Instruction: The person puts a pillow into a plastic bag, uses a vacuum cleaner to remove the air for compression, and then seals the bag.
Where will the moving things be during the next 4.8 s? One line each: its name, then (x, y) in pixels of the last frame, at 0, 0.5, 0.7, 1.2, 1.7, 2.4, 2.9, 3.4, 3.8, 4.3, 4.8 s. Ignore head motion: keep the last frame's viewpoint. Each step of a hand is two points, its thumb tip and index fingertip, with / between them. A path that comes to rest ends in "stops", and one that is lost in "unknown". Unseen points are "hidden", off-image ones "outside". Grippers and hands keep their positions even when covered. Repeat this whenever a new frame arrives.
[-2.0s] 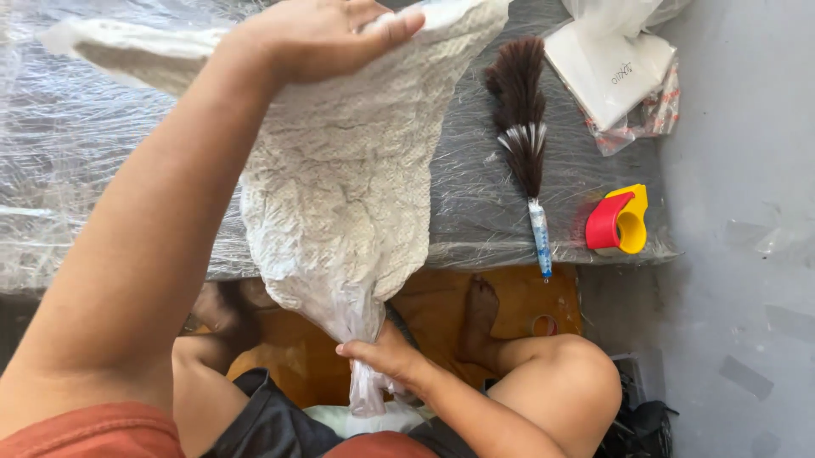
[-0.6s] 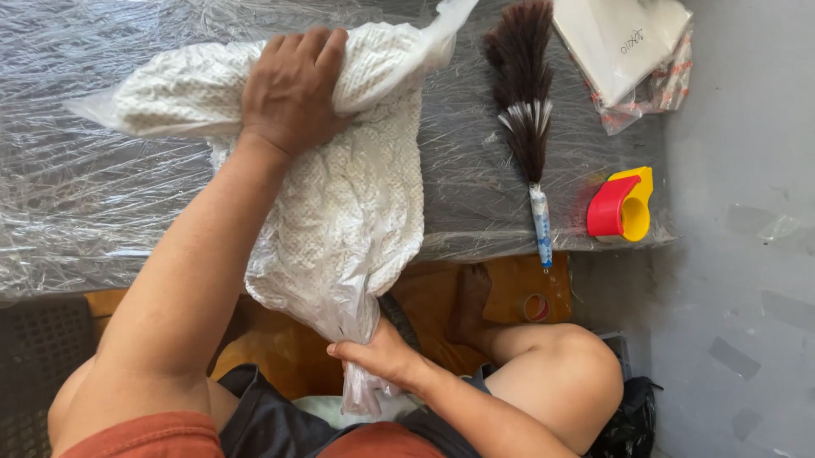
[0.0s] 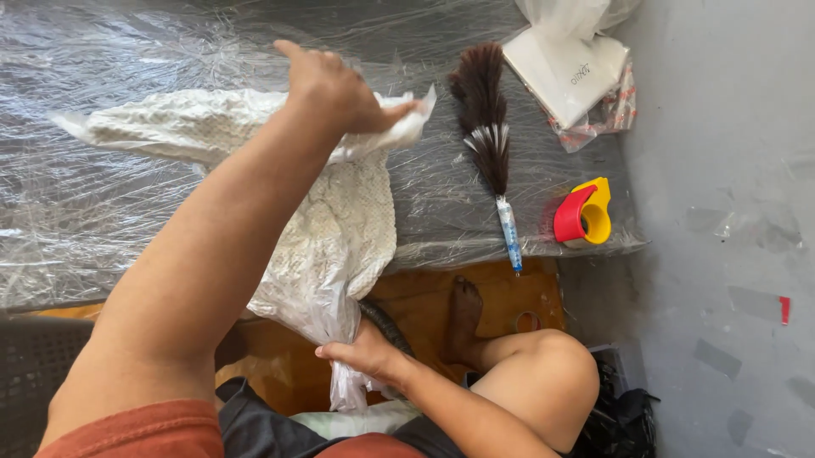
white pillow in clear plastic bag: (334, 197) (314, 216) (323, 190) (311, 178) (295, 183) (298, 187) (299, 193) (323, 233) (327, 198) (329, 198) (328, 191)
vacuum hose with gray nozzle: (385, 326) (382, 329) (382, 327) (383, 326) (385, 321) (382, 321) (388, 356) (395, 399) (390, 392) (397, 395) (397, 403)
left hand: (427, 113)/(351, 70) (406, 178)/(362, 109) (407, 149)/(352, 121) (354, 61)/(313, 65) (290, 96)/(240, 92) (282, 109)/(245, 124) (348, 85)/(308, 99) (377, 227)/(354, 122) (376, 164)/(328, 123) (381, 181)/(331, 96) (377, 160)/(328, 99)
right hand: (318, 349)/(321, 331) (317, 350)/(324, 319) (316, 349)/(325, 320) (320, 349)/(327, 323) (328, 351)/(333, 333) (326, 350)/(335, 320) (326, 353)/(331, 341) (332, 348)/(340, 346) (333, 344)/(342, 350) (336, 344)/(346, 347) (344, 354)/(353, 355)

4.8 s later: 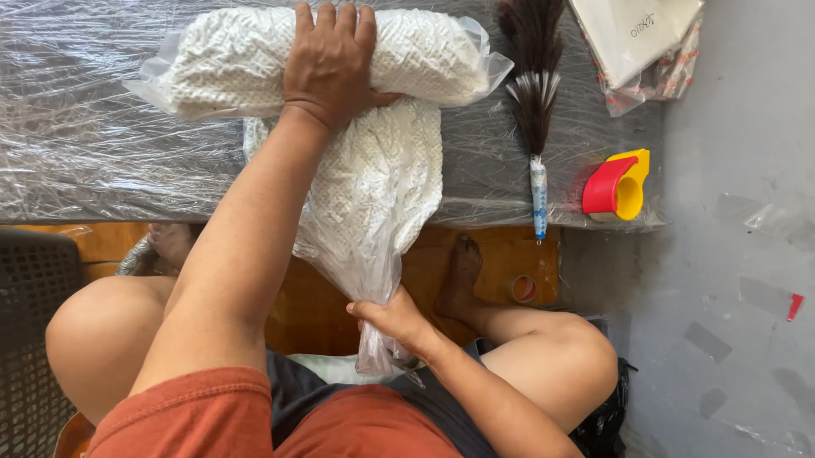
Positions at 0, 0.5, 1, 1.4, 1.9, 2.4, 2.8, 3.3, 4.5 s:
white pillow in clear plastic bag: (350, 127) (350, 129) (358, 144) (341, 147) (337, 166) (342, 186) (352, 185) (356, 189) (350, 164)
vacuum hose with gray nozzle: (402, 359) (405, 360) (408, 353) (408, 352) (406, 355) (400, 355) (405, 358) (405, 356) (394, 335)
left hand: (407, 97)/(362, 11) (406, 96)/(360, 14) (414, 118)/(362, 20) (404, 155)/(376, 96) (403, 236)/(395, 194) (393, 260)/(394, 225) (416, 168)/(376, 129) (422, 208)/(373, 120) (420, 210)/(378, 131)
right hand: (350, 306)/(360, 308) (350, 307)/(360, 307) (350, 299)/(357, 292) (352, 301)/(360, 301) (351, 293)/(356, 290) (355, 291)/(359, 281) (356, 299)/(362, 291) (355, 300)/(361, 296) (346, 257)/(350, 256)

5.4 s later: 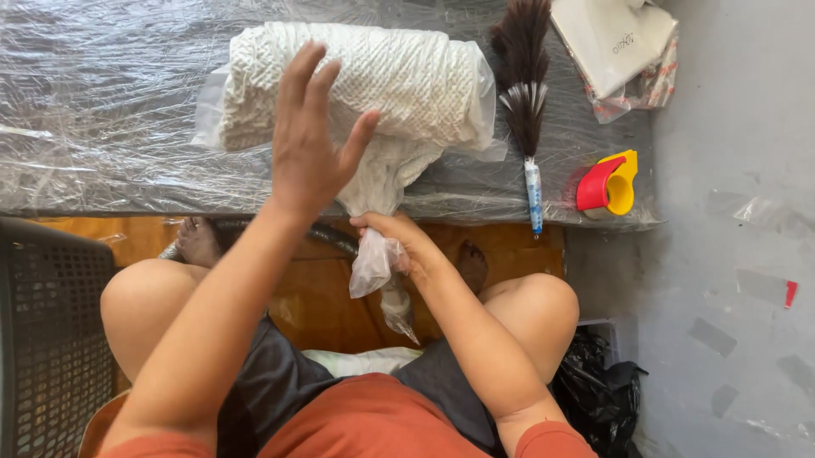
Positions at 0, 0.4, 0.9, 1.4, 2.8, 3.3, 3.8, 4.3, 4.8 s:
white pillow in clear plastic bag: (369, 102) (358, 100) (353, 82) (349, 78) (370, 83) (368, 81) (368, 73) (366, 84) (357, 84)
vacuum hose with gray nozzle: (395, 303) (379, 312) (354, 307) (336, 292) (346, 310) (236, 312) (337, 248) (295, 243) (414, 282)
left hand: (373, 115)/(339, 68) (330, 242)/(378, 233) (321, 254)/(387, 279) (346, 262)/(374, 290) (343, 337)/(360, 356) (290, 302)/(293, 297) (326, 213)/(336, 224) (339, 209)/(363, 197) (344, 208)/(370, 205)
right hand: (353, 219)/(360, 225) (351, 218)/(355, 228) (346, 190)/(348, 197) (338, 168)/(345, 186) (359, 156)/(356, 173) (353, 202)/(367, 168) (381, 202)/(393, 194) (378, 208)/(394, 199) (378, 209)/(401, 191)

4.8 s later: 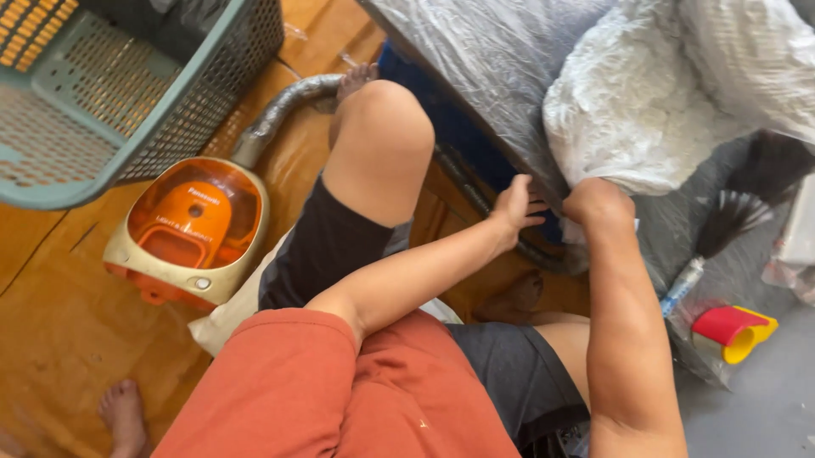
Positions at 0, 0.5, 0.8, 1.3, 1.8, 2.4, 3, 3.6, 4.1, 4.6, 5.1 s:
white pillow in clear plastic bag: (662, 89) (623, 108) (611, 106) (675, 96) (674, 88) (688, 88) (687, 61) (687, 58) (735, 38) (727, 64) (729, 97)
left hand: (534, 173)/(540, 186) (261, 169)/(240, 186) (206, 302)/(180, 289) (203, 285)/(176, 293) (550, 47)/(517, 52) (672, 81)/(610, 74) (692, 75)/(690, 53) (674, 10)/(634, 18) (703, 185)/(742, 132) (674, 85)/(604, 92) (667, 97)/(613, 127)
right hand: (568, 198)/(588, 198) (581, 209)/(593, 215) (579, 204)/(595, 211) (577, 208)/(587, 205) (579, 205)/(576, 210) (590, 211)/(579, 219) (608, 167)/(617, 156) (598, 172)/(606, 159) (606, 172)/(595, 170) (632, 163)/(621, 162) (622, 196)/(619, 211)

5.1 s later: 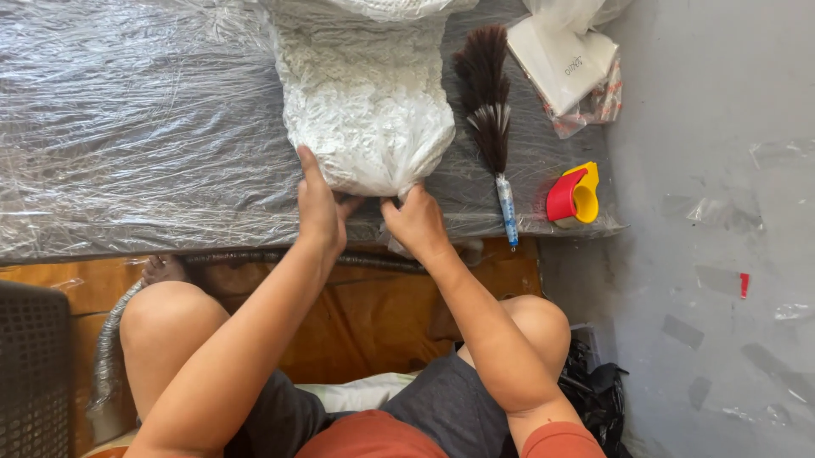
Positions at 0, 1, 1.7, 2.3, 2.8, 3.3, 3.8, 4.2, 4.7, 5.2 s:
white pillow in clear plastic bag: (367, 89) (383, 123) (412, 164) (357, 241) (353, 243) (401, 162) (363, 133) (362, 125) stops
strip of clear tape: hidden hidden outside outside outside outside (475, 280) (376, 242) (371, 243) (387, 246)
left hand: (310, 139)/(328, 165) (397, 218)/(397, 219) (395, 211)/(393, 222) (369, 213)/(366, 216) (363, 213)/(361, 217) (389, 219)/(390, 229) (368, 231)/(377, 238) (368, 233)/(379, 242) (371, 232)/(381, 242) (380, 236)/(381, 241)
right hand: (384, 202)/(400, 207) (396, 226)/(401, 212) (648, 334)/(651, 328) outside outside outside (468, 269)/(463, 265) (379, 235)/(373, 233) (377, 250)/(373, 206) (396, 238)/(396, 224)

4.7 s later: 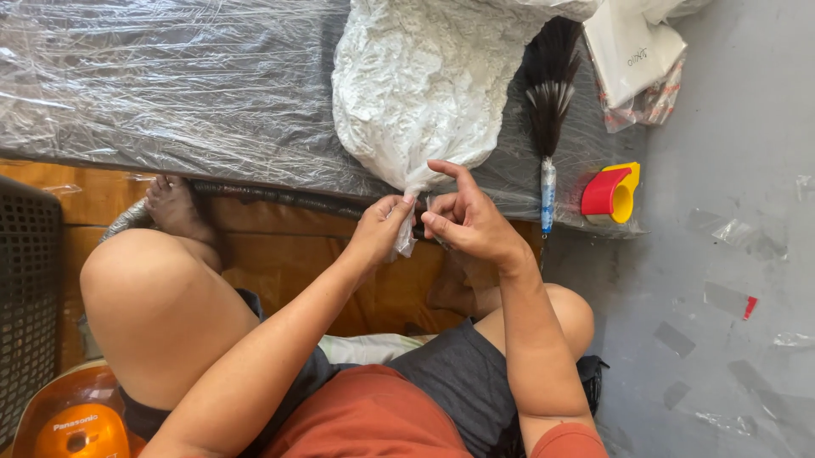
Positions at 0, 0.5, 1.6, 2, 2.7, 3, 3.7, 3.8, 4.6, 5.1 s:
white pillow in clear plastic bag: (427, 79) (425, 82) (421, 88) (420, 94) (419, 95) (420, 100) (417, 105) (415, 106) (420, 103) (422, 99)
strip of clear tape: (427, 210) (433, 215) (421, 209) (417, 212) (432, 213) (415, 223) (351, 223) (354, 218) (375, 222) (397, 226)
left hand: (414, 196)/(419, 208) (426, 203)/(423, 207) (390, 181)/(413, 194) (405, 186)/(413, 212) (400, 192)/(403, 225) (402, 196)/(412, 228) (399, 211)/(420, 221) (402, 212)/(421, 221) (380, 237)/(378, 226) (431, 223)/(424, 223)
right hand: (426, 218)/(428, 171) (436, 207)/(439, 192) (422, 199)/(423, 199) (419, 204)/(418, 202) (456, 215)/(448, 212) (410, 222)/(406, 217) (338, 230)/(318, 221) (323, 239)/(304, 238) (367, 224)/(361, 197) (412, 213)/(410, 210)

